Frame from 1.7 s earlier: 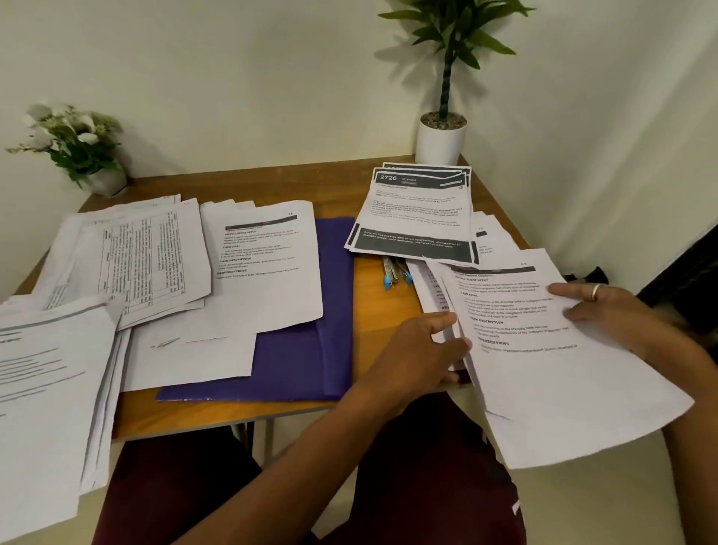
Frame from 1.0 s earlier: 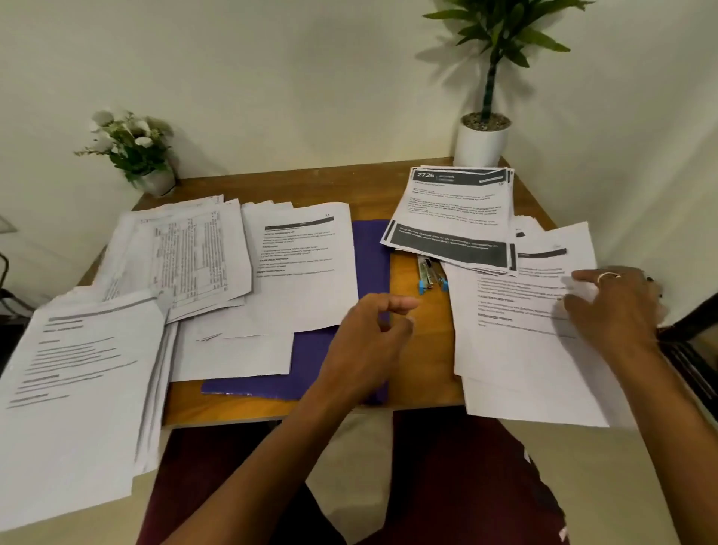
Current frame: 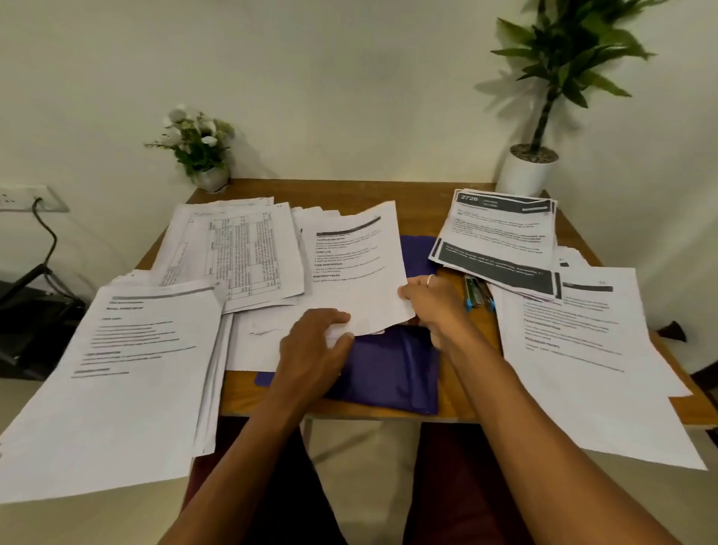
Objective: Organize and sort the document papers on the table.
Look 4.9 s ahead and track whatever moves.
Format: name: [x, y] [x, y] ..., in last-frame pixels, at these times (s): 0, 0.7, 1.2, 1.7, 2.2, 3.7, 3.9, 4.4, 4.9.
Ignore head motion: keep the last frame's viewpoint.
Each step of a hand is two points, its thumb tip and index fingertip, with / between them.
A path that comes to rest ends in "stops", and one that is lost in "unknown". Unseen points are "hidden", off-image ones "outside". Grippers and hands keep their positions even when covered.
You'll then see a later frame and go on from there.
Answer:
printed sheet with dark header: [355, 270] [509, 341] [632, 399] [603, 356] [593, 354] [602, 356] [602, 356] [602, 356] hidden
printed sheet with dark header: hidden [344, 271] [344, 271] [344, 271] [344, 271] [350, 277] [355, 257] [499, 334] [567, 347]
left hand: [348, 332]/[348, 316] [446, 357]/[430, 339] [569, 434]/[537, 396] [531, 397]/[531, 359] [460, 333]/[462, 323] [351, 334]/[343, 314] [344, 325]/[341, 309] [444, 323]/[437, 295] [531, 349]/[513, 309]
right hand: [404, 292]/[398, 293] [582, 366]/[563, 337] outside/[710, 447] [661, 410]/[678, 390] [564, 364]/[568, 352] [371, 269]/[385, 276] [383, 259]/[388, 265] [563, 346]/[580, 303] [609, 353]/[617, 336]

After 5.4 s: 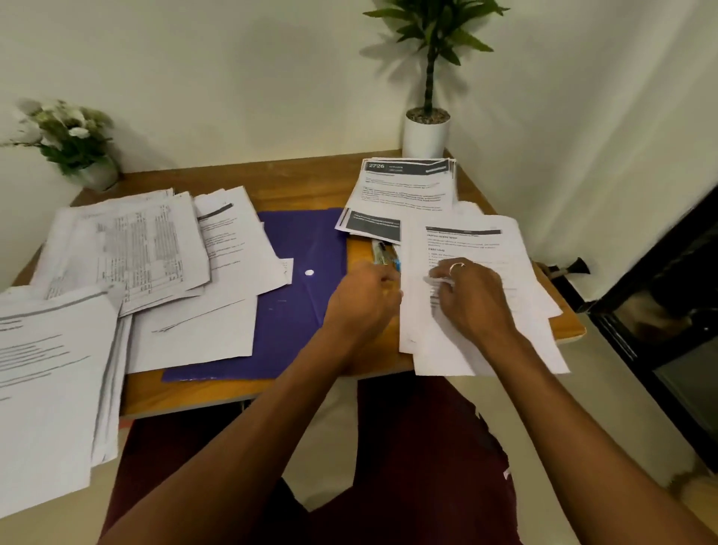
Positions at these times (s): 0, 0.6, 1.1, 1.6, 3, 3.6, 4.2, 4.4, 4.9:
printed sheet with dark header: [480, 292] [495, 288] [495, 288] [495, 288] hidden hidden hidden hidden hidden
printed sheet with dark header: [236, 247] [233, 244] [247, 226] [362, 250] [485, 291] stops
printed sheet with dark header: hidden hidden hidden [217, 243] [217, 243] [208, 239] [284, 245] [299, 247] [346, 250]
left hand: [396, 292]/[398, 281] [249, 313]/[235, 291] [242, 301]/[212, 277] [305, 271]/[305, 247] [242, 299]/[232, 282] [244, 313]/[227, 291] [256, 294]/[225, 275] [251, 290]/[237, 270] [292, 284]/[292, 268]
right hand: [445, 286]/[434, 277] [248, 263]/[262, 242] [294, 236]/[288, 233] [410, 279]/[411, 256] [261, 276]/[274, 255] [250, 262]/[258, 263] [348, 286]/[351, 278] [364, 300]/[367, 289] [389, 281]/[410, 234]

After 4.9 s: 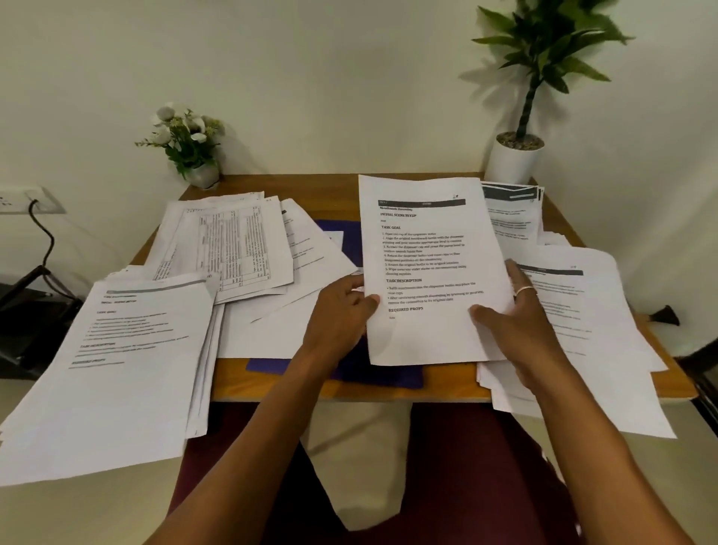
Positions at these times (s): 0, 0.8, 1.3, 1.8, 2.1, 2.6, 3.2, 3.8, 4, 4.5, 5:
printed sheet with dark header: [432, 270] [574, 332] [581, 335] stops
printed sheet with dark header: [309, 249] [309, 249] [315, 250] [339, 245] [383, 249] [405, 270] [503, 315] [505, 310] [520, 313] stops
printed sheet with grey header: [264, 328] [264, 328] [264, 328] [264, 328] [264, 328] [264, 328] [287, 294] [286, 294] [295, 287] [370, 295] [303, 294]
left hand: [375, 296]/[375, 281] [442, 298]/[437, 287] [312, 301]/[302, 284] [292, 289]/[286, 281] [327, 282]/[303, 272] [351, 296]/[344, 278] [340, 318]/[306, 297] [309, 304]/[304, 301] [324, 286]/[320, 283] [335, 290]/[318, 281] [247, 282]/[241, 261]
right hand: [473, 306]/[499, 261] [496, 313]/[495, 287] [324, 270]/[350, 252] [388, 255]/[382, 250] [439, 299]/[441, 285] [436, 280]/[442, 259] [532, 321]/[556, 290] [512, 303]/[513, 275] [395, 279]/[404, 267] [401, 290]/[400, 268] [349, 286]/[348, 267]

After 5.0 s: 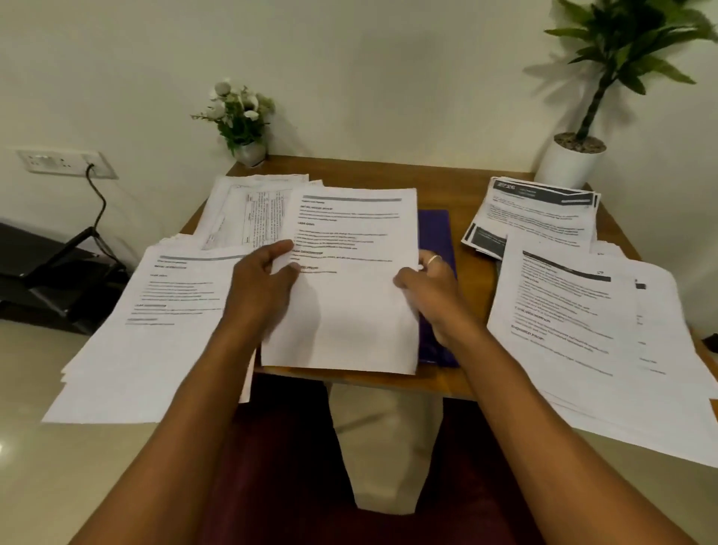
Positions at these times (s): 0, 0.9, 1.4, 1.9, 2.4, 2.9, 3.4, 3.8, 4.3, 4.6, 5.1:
printed sheet with grey header: [348, 279] [163, 328] [163, 328] [163, 328] [163, 328] [163, 328] [163, 328] [163, 328] hidden hidden hidden
printed sheet with grey header: [338, 206] [338, 206] [338, 206] [312, 239] [312, 241] [362, 234] [382, 226] [244, 278] [203, 324] [195, 325] [191, 336]
stack of grey-header documents: [157, 331] [157, 331] [157, 331] [157, 331] [157, 331] [157, 331] [157, 331] [157, 331] [206, 333] [201, 335] [201, 345]
stack of sheets printed with tables: [249, 214] [249, 214] [249, 214] [258, 214] [256, 207] [263, 215] stops
left hand: [296, 260]/[290, 240] [268, 289]/[265, 261] [311, 278]/[293, 245] [284, 253]/[281, 246] [292, 251]/[276, 245] [316, 266]/[290, 254] [342, 247]/[348, 253] [188, 285]/[184, 272] [163, 312]/[118, 305] [155, 309]/[126, 319] [145, 324]/[134, 332]
right hand: [396, 275]/[397, 255] [334, 262]/[330, 251] [331, 255]/[329, 260] [318, 252]/[316, 252] [322, 250]/[318, 239] [400, 234]/[392, 227] [431, 237]/[427, 226] [298, 320]/[293, 305] [250, 339]/[256, 307] [243, 335]/[251, 314] [277, 288]/[267, 268]

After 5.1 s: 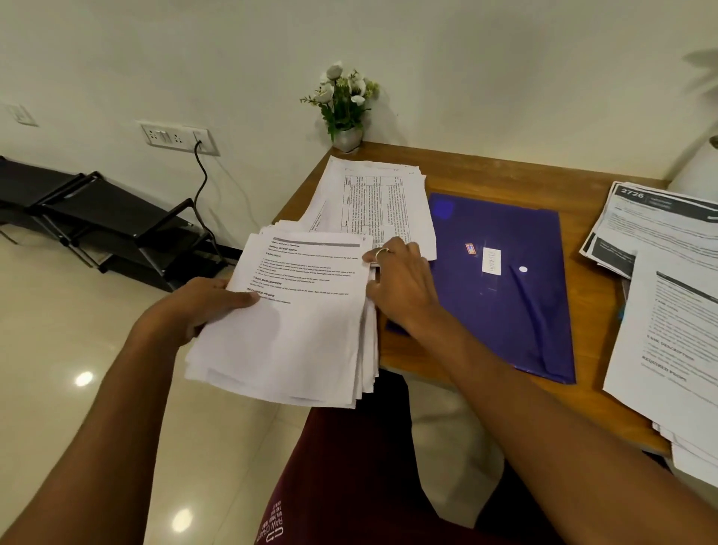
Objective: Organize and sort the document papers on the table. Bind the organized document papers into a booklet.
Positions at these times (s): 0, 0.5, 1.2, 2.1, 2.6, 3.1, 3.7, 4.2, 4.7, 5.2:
printed sheet with grey header: [294, 315] [283, 316] [265, 329] [251, 305] [423, 301] [533, 265] [533, 201] [493, 334] stops
stack of grey-header documents: [292, 323] [280, 321] [266, 332] [255, 311] [431, 301] [548, 254] [543, 202] [501, 337] stops
left hand: [257, 298]/[245, 303] [241, 297]/[241, 284] [230, 301]/[231, 290] [201, 285]/[216, 271] [378, 282]/[376, 268] [499, 219]/[493, 206] [488, 225]/[482, 211] [446, 297]/[442, 289] [451, 297]/[427, 255] [453, 296]/[422, 256]
right hand: [378, 278]/[368, 257] [368, 270]/[369, 230] [377, 262]/[371, 233] [351, 242]/[335, 246] [480, 285]/[481, 259] [570, 259]/[579, 230] [556, 245]/[568, 232] [561, 322]/[584, 287] [545, 319]/[557, 295] [533, 308]/[571, 265]

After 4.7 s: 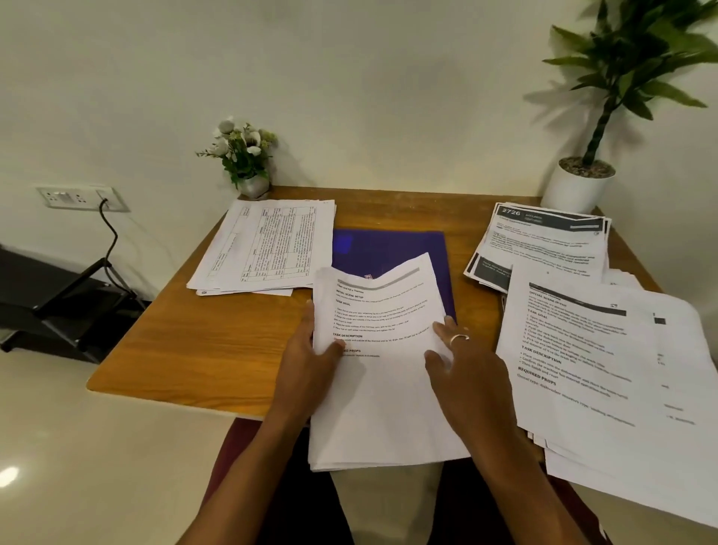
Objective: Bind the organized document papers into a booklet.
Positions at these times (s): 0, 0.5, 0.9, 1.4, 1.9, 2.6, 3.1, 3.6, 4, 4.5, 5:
printed sheet with grey header: [384, 362] [383, 362] [392, 362] [393, 376] [351, 355] [318, 387] [316, 380] [313, 387] [309, 401] [313, 378] [322, 380]
stack of grey-header documents: [386, 366] [388, 365] [390, 358] [387, 361] [444, 377] [422, 368] [422, 348] [418, 341] [409, 343] [418, 362] [418, 362]
left hand: [343, 336]/[317, 297] [346, 334]/[315, 298] [339, 319]/[326, 291] [328, 316]/[330, 307] [280, 308]/[288, 306] [269, 322]/[270, 314] [253, 318]/[267, 318] [248, 318]/[263, 311] [256, 313]/[268, 309] [250, 311]/[247, 318] [274, 323]/[270, 319]
right hand: [426, 346]/[437, 320] [413, 337]/[443, 291] [428, 336]/[427, 312] [428, 340]/[425, 318] [427, 301]/[414, 313] [428, 321]/[441, 296] [446, 293]/[444, 294] [447, 299]/[442, 294] [426, 295]/[426, 295] [372, 293]/[353, 297] [374, 312]/[364, 310]

